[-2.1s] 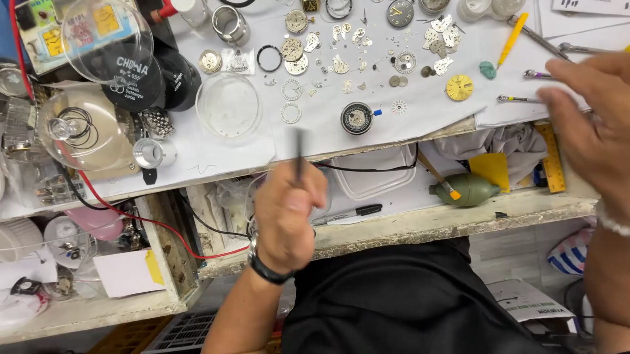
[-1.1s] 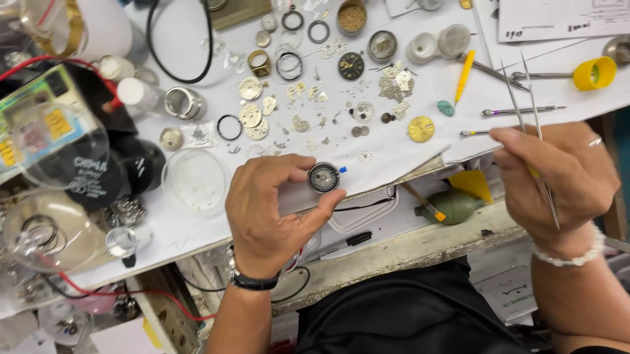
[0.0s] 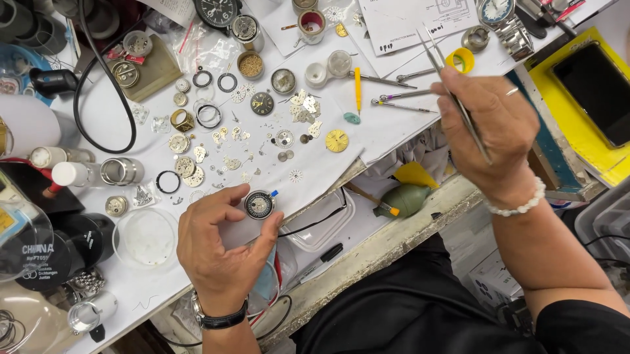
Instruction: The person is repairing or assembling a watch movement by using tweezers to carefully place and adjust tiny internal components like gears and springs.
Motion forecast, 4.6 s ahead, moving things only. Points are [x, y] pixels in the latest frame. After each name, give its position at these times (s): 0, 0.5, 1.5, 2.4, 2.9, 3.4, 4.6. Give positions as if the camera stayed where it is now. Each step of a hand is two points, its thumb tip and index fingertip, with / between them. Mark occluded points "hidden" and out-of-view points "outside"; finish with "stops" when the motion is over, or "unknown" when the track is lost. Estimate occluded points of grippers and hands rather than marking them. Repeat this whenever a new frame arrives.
metal tweezers: [457, 98] [446, 95] hidden [485, 89] [439, 113] [410, 93] [416, 115]
round watch movement on holder: [259, 205] [259, 205] [259, 205] [257, 206] [253, 204] [250, 201] [244, 202]
left hand: [277, 209]/[235, 216] [277, 209]/[237, 217] [279, 209]/[236, 216] [280, 210]/[240, 216] [276, 210]/[237, 217] [277, 213]/[236, 217] [287, 220]/[241, 222]
right hand: [443, 96]/[444, 77] [438, 84]/[436, 78] unknown

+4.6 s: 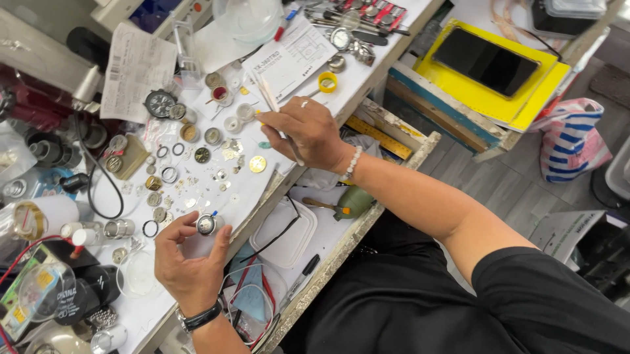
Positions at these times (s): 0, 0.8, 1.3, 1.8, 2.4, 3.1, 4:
metal tweezers: [281, 120] [310, 121] [345, 188] [277, 218] [357, 165] [324, 225] [292, 201]
white plastic container lid: [283, 232] [283, 232] [283, 232] [283, 232] [283, 232] [285, 218] [296, 218]
black-framed eyeglasses: [282, 230] [282, 230] [282, 230] [260, 233] [326, 172] [338, 144] [338, 144]
round watch movement on holder: [206, 224] [211, 209] stops
left hand: [227, 224]/[191, 233] [203, 241]/[179, 212] [259, 267]/[242, 274] [293, 270]/[272, 269] [272, 252]/[278, 254] [307, 245]/[268, 202] [309, 236]/[285, 203]
right hand: [263, 123]/[259, 116] [291, 107]/[293, 105] [340, 187]/[326, 174] [284, 213]/[282, 221] [341, 160]/[355, 166] [315, 236]/[300, 215] [287, 208]/[290, 190]

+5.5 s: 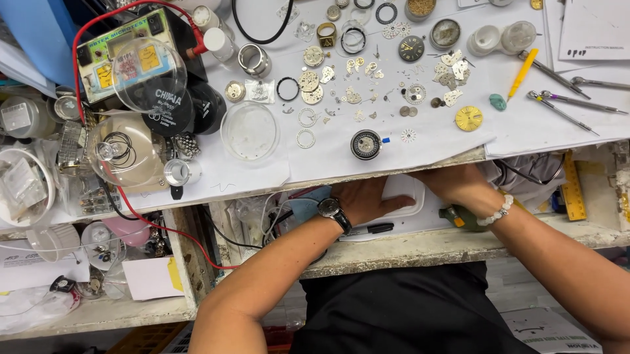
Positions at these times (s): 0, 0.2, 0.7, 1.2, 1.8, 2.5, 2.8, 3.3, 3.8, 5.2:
metal tweezers: hidden hidden hidden [420, 183] [502, 217] [437, 227] [460, 221] [506, 248] [487, 233] [480, 305]
white plastic container lid: [402, 195] [404, 197] [404, 200] [380, 221] [315, 241] [322, 240] [354, 256] [404, 223] [406, 192] [406, 240]
left hand: [416, 204]/[395, 166] [404, 237]/[398, 168] [398, 231]/[390, 165] [372, 258]/[386, 184] [329, 305]/[286, 208] [335, 308]/[299, 211] [352, 314]/[333, 218] [382, 244]/[396, 179] [398, 210]/[407, 152] [398, 266]/[420, 207]
right hand: [390, 160]/[422, 140] [390, 158]/[424, 136] [393, 157]/[417, 137] [407, 190]/[399, 174] [533, 189]/[484, 191] [429, 225]/[423, 214] [439, 216]/[438, 208] [497, 239]/[488, 233] [484, 227]/[480, 225] [471, 296]/[465, 283]

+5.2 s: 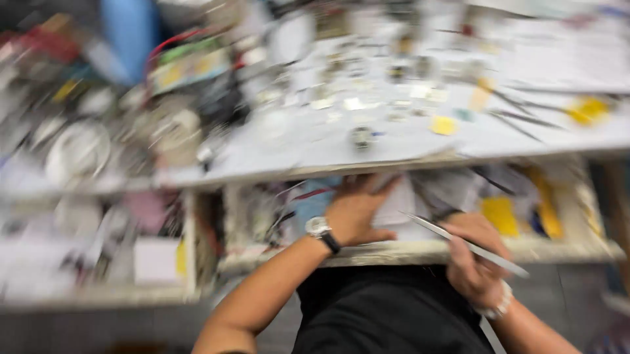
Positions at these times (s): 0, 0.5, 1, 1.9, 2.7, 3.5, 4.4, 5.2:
metal tweezers: [465, 244] [370, 313] [334, 265] [258, 163] [273, 148] [271, 153] stops
white plastic container lid: [392, 202] [393, 183] [370, 161] hidden hidden [315, 185] stops
left hand: [393, 240]/[403, 178] [393, 197]/[388, 174] [373, 173]/[370, 148] [371, 160]/[371, 150] [360, 178]/[356, 177] [93, 206]/[82, 209] [82, 179]/[78, 179] [60, 186]/[67, 187]
right hand: [455, 237]/[448, 226] [466, 258]/[427, 253] unknown

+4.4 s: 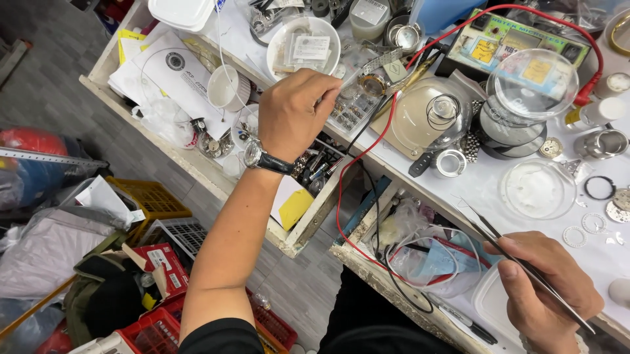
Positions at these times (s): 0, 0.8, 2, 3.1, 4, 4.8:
metal tweezers: [527, 267] [526, 269] [526, 261] [527, 268] [533, 269] outside
left hand: [336, 86]/[336, 85] [311, 69]/[318, 79] [308, 99]/[313, 81] [346, 66]/[358, 24] [353, 100]/[345, 79] outside
right hand: [503, 259]/[505, 242] [500, 259]/[502, 242] [503, 252]/[504, 235] [500, 258]/[501, 243] [503, 255]/[505, 240] outside

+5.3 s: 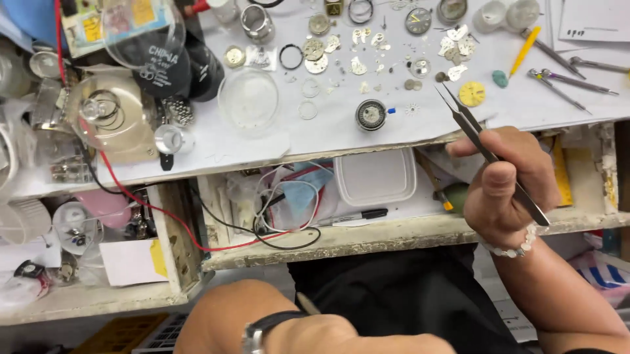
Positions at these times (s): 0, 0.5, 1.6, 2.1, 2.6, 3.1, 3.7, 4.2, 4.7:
metal tweezers: [492, 157] [500, 126] [449, 136] [446, 137] [449, 144] [450, 142] [452, 144] [461, 149] [443, 147]
left hand: [470, 269]/[469, 246] [453, 196]/[405, 141] [386, 123]/[347, 113] [389, 122]/[349, 121] [384, 122]/[350, 125] [378, 126]/[341, 133] [375, 128]/[340, 134] [373, 129]/[343, 131] [380, 125]/[342, 132]
right hand: [502, 168]/[488, 138] [489, 136]/[492, 113] [441, 141]/[447, 122] [437, 140]/[443, 120] [436, 144]/[443, 125] [438, 144]/[446, 127] [441, 141]/[447, 128] [450, 143]/[458, 126] [431, 146]/[438, 126]

